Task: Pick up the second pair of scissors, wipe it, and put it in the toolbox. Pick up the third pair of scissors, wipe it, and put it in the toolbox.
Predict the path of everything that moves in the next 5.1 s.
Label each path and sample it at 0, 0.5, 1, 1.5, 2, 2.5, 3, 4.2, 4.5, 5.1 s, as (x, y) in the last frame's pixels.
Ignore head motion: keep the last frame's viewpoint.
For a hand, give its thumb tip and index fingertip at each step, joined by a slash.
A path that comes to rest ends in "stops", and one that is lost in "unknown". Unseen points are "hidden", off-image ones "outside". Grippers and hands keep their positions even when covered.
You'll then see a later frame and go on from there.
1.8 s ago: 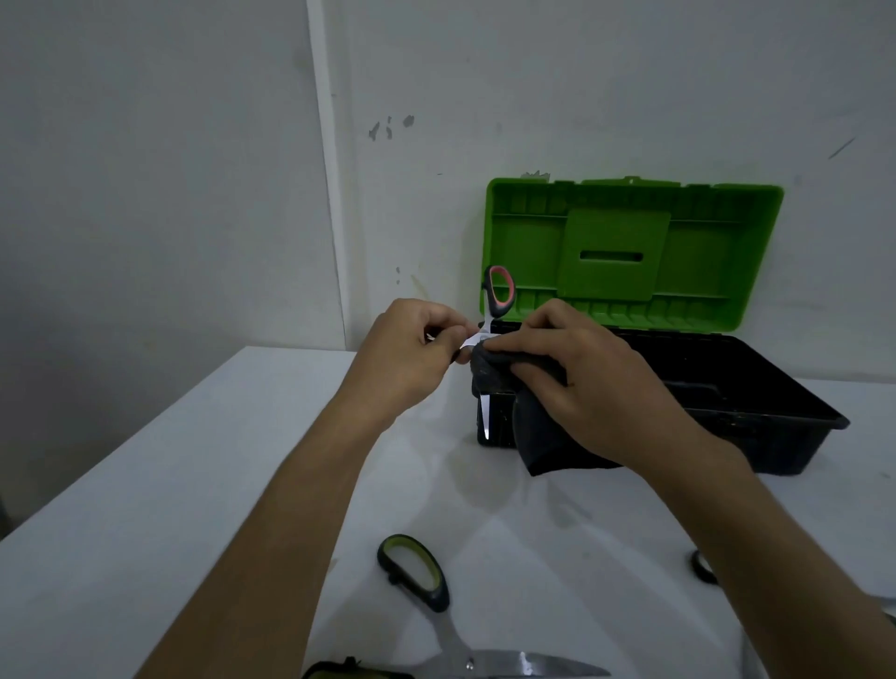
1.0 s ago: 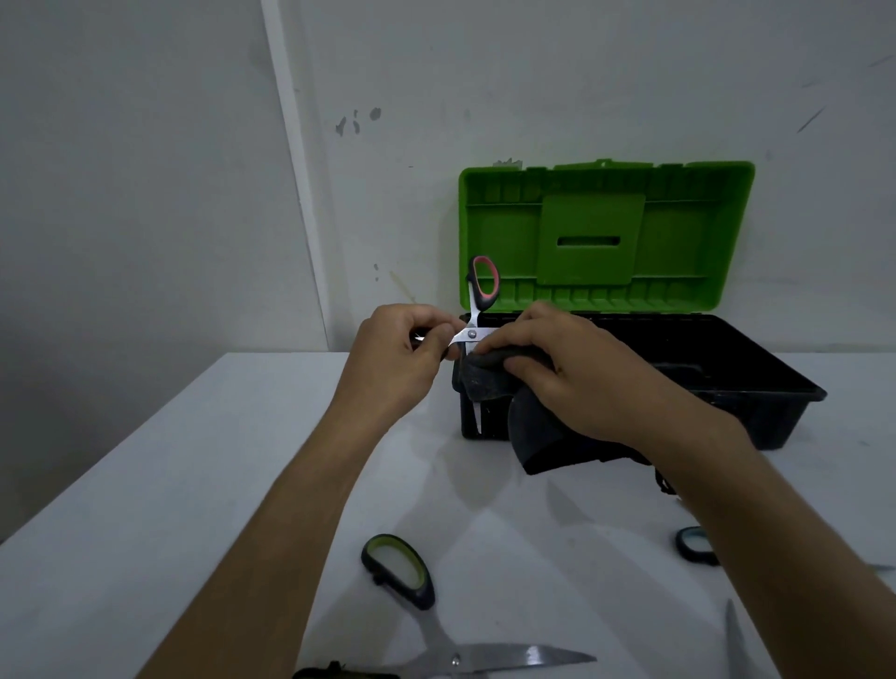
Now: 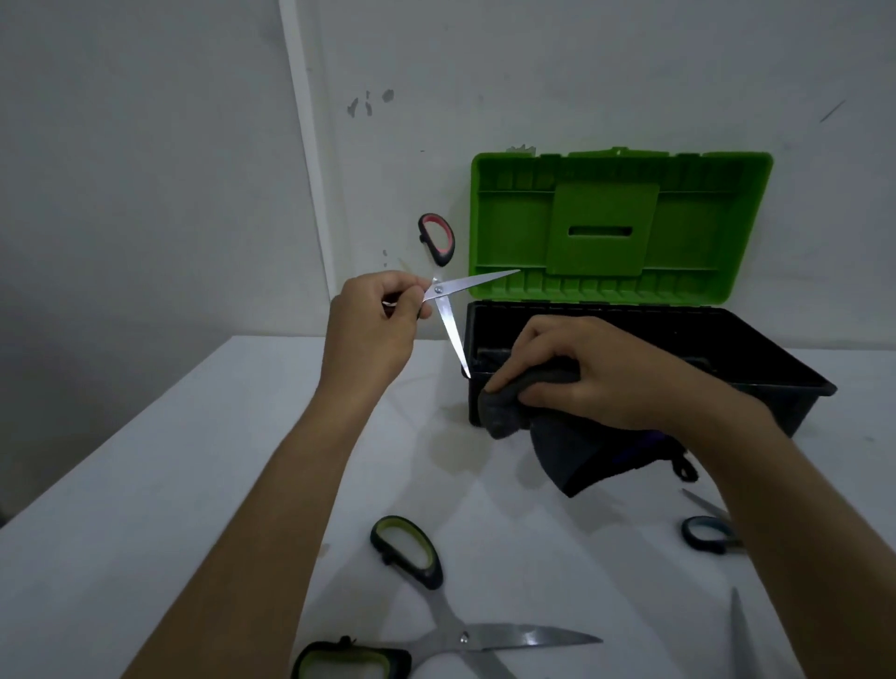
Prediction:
small pink and black scissors: (438, 290) (451, 287) (482, 289) (490, 285) (538, 339) (576, 365) stops
blue and black scissors: (720, 529) (720, 529) (720, 529) (720, 529) (720, 529) (720, 529) (720, 529) (750, 466) (668, 387) (434, 311)
dark grey and purple cloth: (571, 427) (516, 484) stops
left hand: (414, 284)/(435, 284) (430, 268)/(441, 278) (466, 291)/(494, 321) (476, 291)/(492, 297) (514, 335)/(511, 344) (539, 340)/(537, 344) (571, 379)/(566, 380) (678, 454)/(658, 432) (599, 397)/(582, 386) (436, 332)/(454, 328)
right hand: (515, 392)/(482, 385) (513, 361)/(507, 371) (509, 314)/(515, 356) (516, 308)/(513, 329) (554, 335)/(563, 344) (573, 349)/(574, 349) (609, 362)/(618, 373) (750, 488)/(788, 491) (677, 435)/(691, 431) (468, 356)/(491, 366)

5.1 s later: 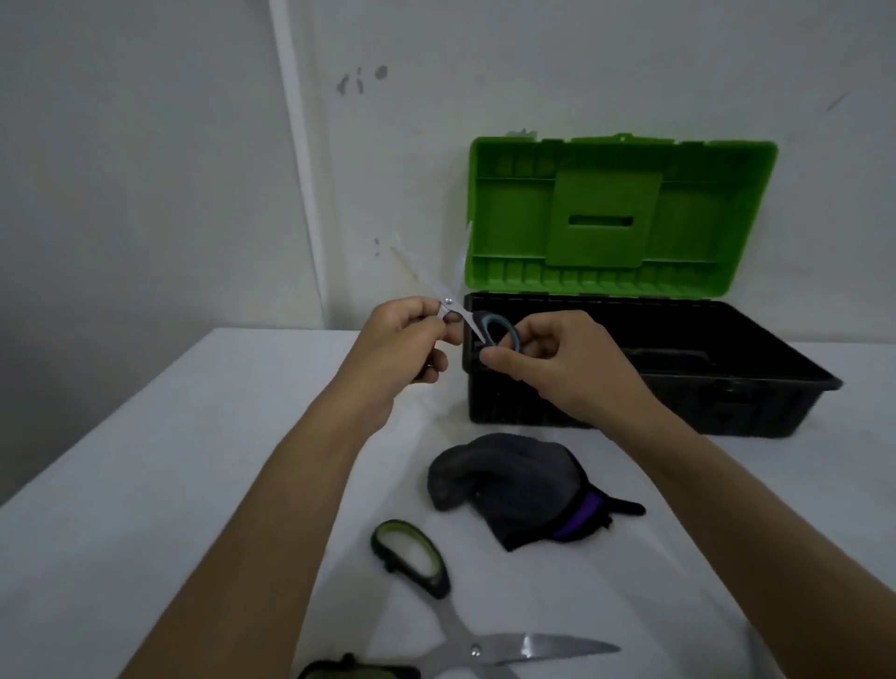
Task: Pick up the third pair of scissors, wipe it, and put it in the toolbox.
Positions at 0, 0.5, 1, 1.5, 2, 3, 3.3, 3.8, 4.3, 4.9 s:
blue and black scissors: (449, 304) (458, 315) (482, 297) (506, 316) (523, 334) (526, 330) (527, 320) (522, 331) (507, 330) (518, 345)
dark grey and purple cloth: (521, 487) (521, 497) (616, 323) (577, 355) (609, 338) (610, 339) (593, 344) (639, 325) (604, 327) (592, 345)
left hand: (441, 325)/(461, 322) (455, 321)/(457, 337) (475, 303)/(478, 319) (496, 310)/(492, 336) (517, 332)/(504, 355) (528, 331)/(510, 352) (525, 317)/(511, 340) (518, 330)/(502, 354) (510, 326)/(488, 352) (525, 344)/(458, 290)
right hand: (478, 352)/(501, 362) (478, 471)/(479, 447) (607, 276)/(621, 276) (524, 308)/(512, 281) (578, 287)/(580, 269) (572, 290)/(572, 278) (537, 306)/(538, 290) (615, 265)/(615, 261) (566, 284)/(575, 253) (548, 304)/(541, 275)

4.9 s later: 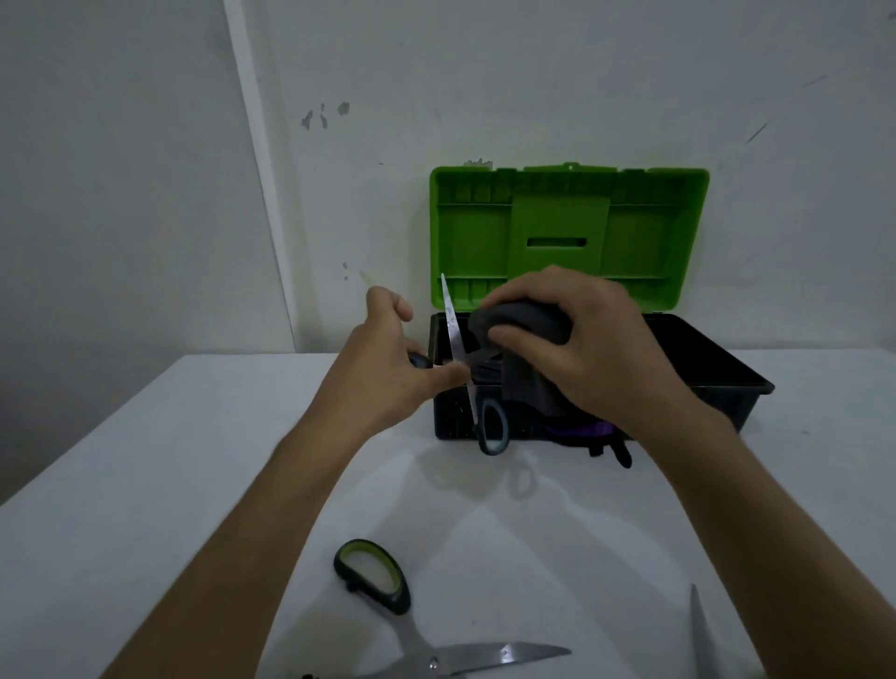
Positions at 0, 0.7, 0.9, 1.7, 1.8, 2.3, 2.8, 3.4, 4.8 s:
blue and black scissors: (462, 367) (501, 401) (487, 398) (495, 399) (503, 405) (462, 353) (456, 326) (464, 347) (450, 352)
dark grey and purple cloth: (529, 364) (556, 353) (546, 404) (536, 378) (555, 363) (598, 336) (579, 349) (518, 386) (513, 384)
left hand: (476, 364)/(412, 315) (512, 405)/(457, 339) (494, 394)/(437, 334) (503, 404)/(452, 339) (514, 410)/(466, 346) (447, 341)/(455, 360) (441, 324)/(443, 330) (451, 339)/(472, 346) (431, 342)/(446, 348)
right hand: (492, 326)/(486, 299) (524, 294)/(522, 277) (490, 364)/(485, 344) (489, 339)/(494, 321) (518, 306)/(523, 290) (554, 277)/(553, 264) (534, 294)/(527, 281) (472, 341)/(473, 321) (471, 339)/(482, 328)

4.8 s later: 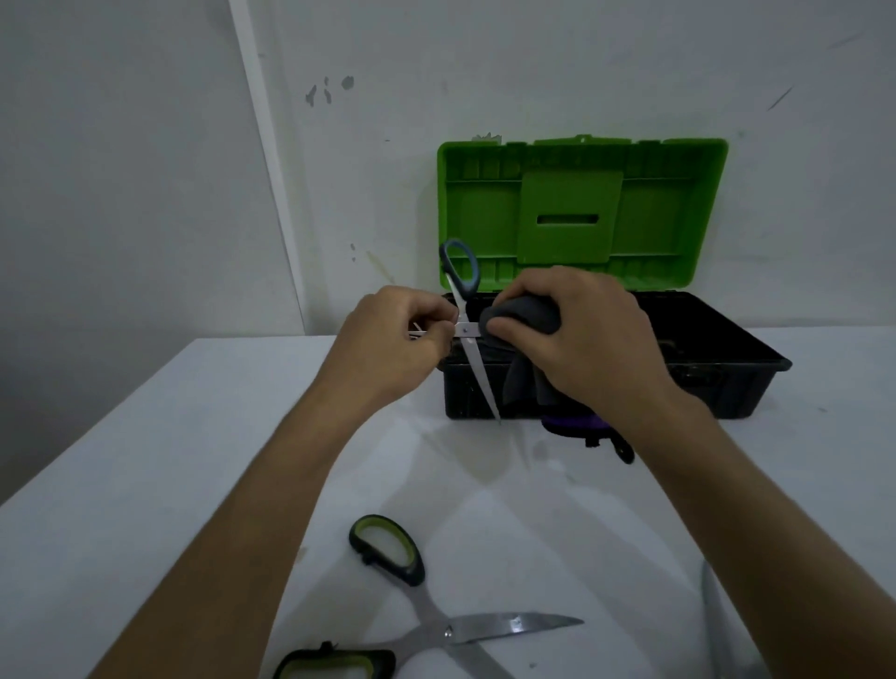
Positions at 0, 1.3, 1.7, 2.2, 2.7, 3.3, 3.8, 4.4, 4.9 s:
blue and black scissors: (465, 330) (451, 326) (438, 323) (408, 306) (450, 328) (507, 352) (501, 346) (474, 324) (464, 323)
dark grey and purple cloth: (529, 361) (512, 387) (523, 401) (539, 440) (556, 369) (548, 364) (547, 360) (566, 352) (581, 352)
left hand: (446, 320)/(460, 326) (434, 321)/(448, 329) (419, 314)/(439, 321) (390, 303)/(406, 307) (434, 325)/(445, 323) (489, 351)/(507, 334) (484, 345)/(502, 319) (457, 321)/(476, 294) (444, 320)/(464, 295)
right hand: (487, 317)/(497, 306) (465, 349)/(456, 331) (467, 371)/(451, 355) (470, 419)/(452, 404) (508, 328)/(497, 311) (509, 322)/(521, 309) (509, 325)/(514, 308) (536, 304)/(542, 295) (550, 304)/(554, 294)

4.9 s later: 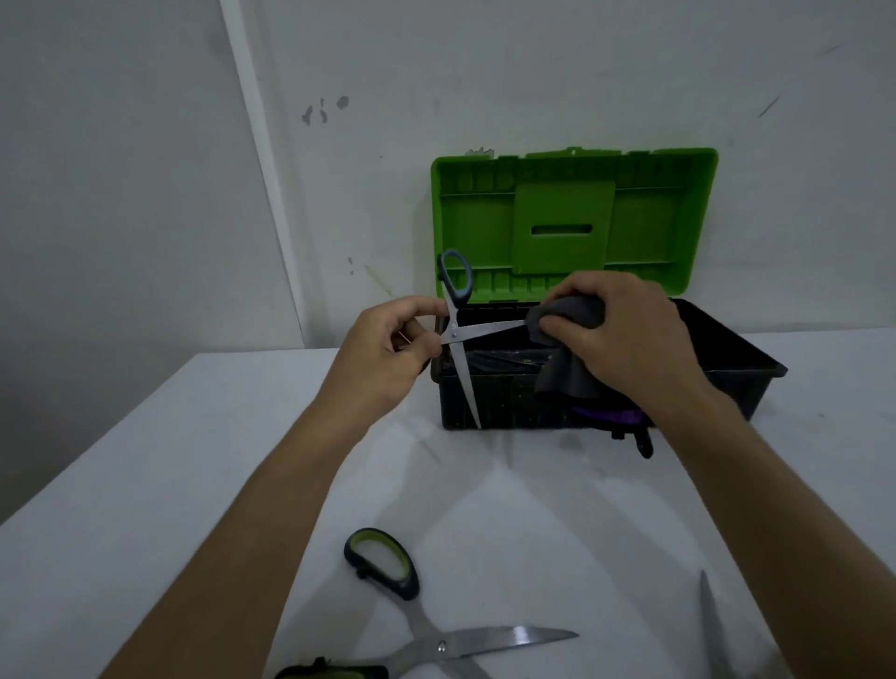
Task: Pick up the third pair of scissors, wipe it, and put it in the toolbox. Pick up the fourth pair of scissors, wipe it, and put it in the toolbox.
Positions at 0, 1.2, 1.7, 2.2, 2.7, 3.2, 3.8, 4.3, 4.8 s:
blue and black scissors: (454, 335) (467, 310) (446, 301) (440, 295) (597, 292) (620, 349) (632, 342) hidden hidden
dark grey and purple cloth: (571, 361) (517, 516) stops
left hand: (434, 332)/(453, 307) (445, 320)/(458, 320) (421, 309)/(435, 325) (425, 301)/(446, 326) (551, 310)/(537, 329) (604, 343)/(601, 335) (581, 334)/(576, 333) (422, 521)/(434, 519) (420, 611)/(437, 582)
right hand: (539, 315)/(543, 305) (486, 344)/(481, 308) (482, 341)/(485, 358) (444, 344)/(451, 367) (603, 318)/(635, 327) (638, 362)/(649, 351) (632, 327)/(638, 340) (492, 534)/(508, 535) (443, 601)/(447, 603)

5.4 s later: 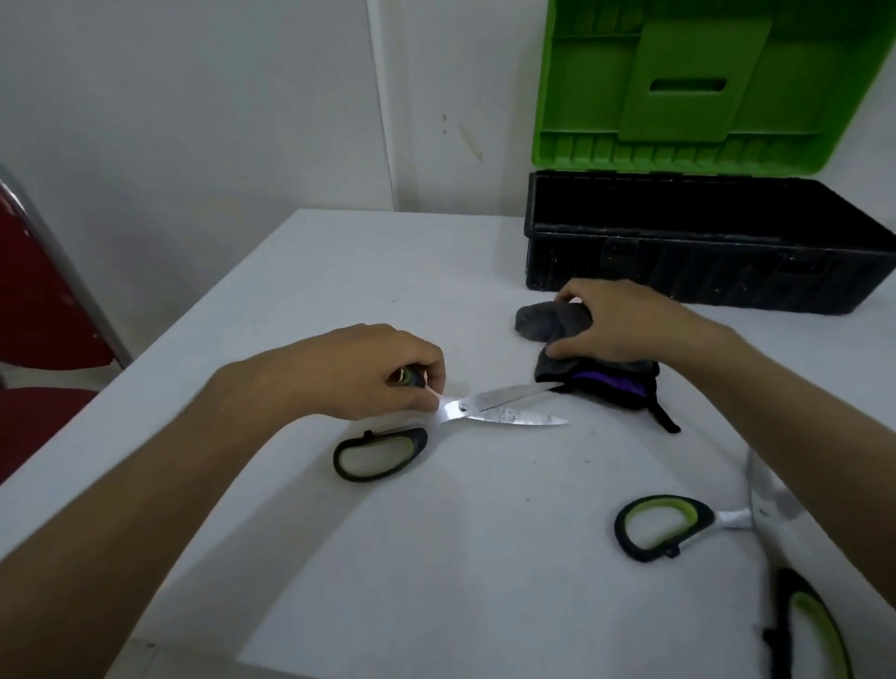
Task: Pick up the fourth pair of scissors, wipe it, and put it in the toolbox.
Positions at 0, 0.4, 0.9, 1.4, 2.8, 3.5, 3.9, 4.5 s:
large green and black scissors: (462, 407) (472, 320) (545, 160) (609, 152) (585, 147) (591, 150) (602, 160) (577, 178)
dark grey and purple cloth: (588, 353) (580, 251) (620, 207) (652, 190) (637, 169) (638, 173) (702, 140) (676, 169)
left hand: (440, 399)/(435, 398) (455, 326)/(434, 341) (536, 178)/(532, 210) (622, 162)/(571, 204) (591, 160)/(542, 198) (599, 165)/(550, 203) (608, 175)/(563, 208) (584, 191)/(539, 220)
right hand: (543, 348)/(555, 306) (577, 203)/(554, 172) (623, 151)/(608, 100) (633, 141)/(653, 108) (643, 85)/(639, 80) (634, 111)/(629, 88) (711, 67)/(711, 48) (662, 115)/(663, 87)

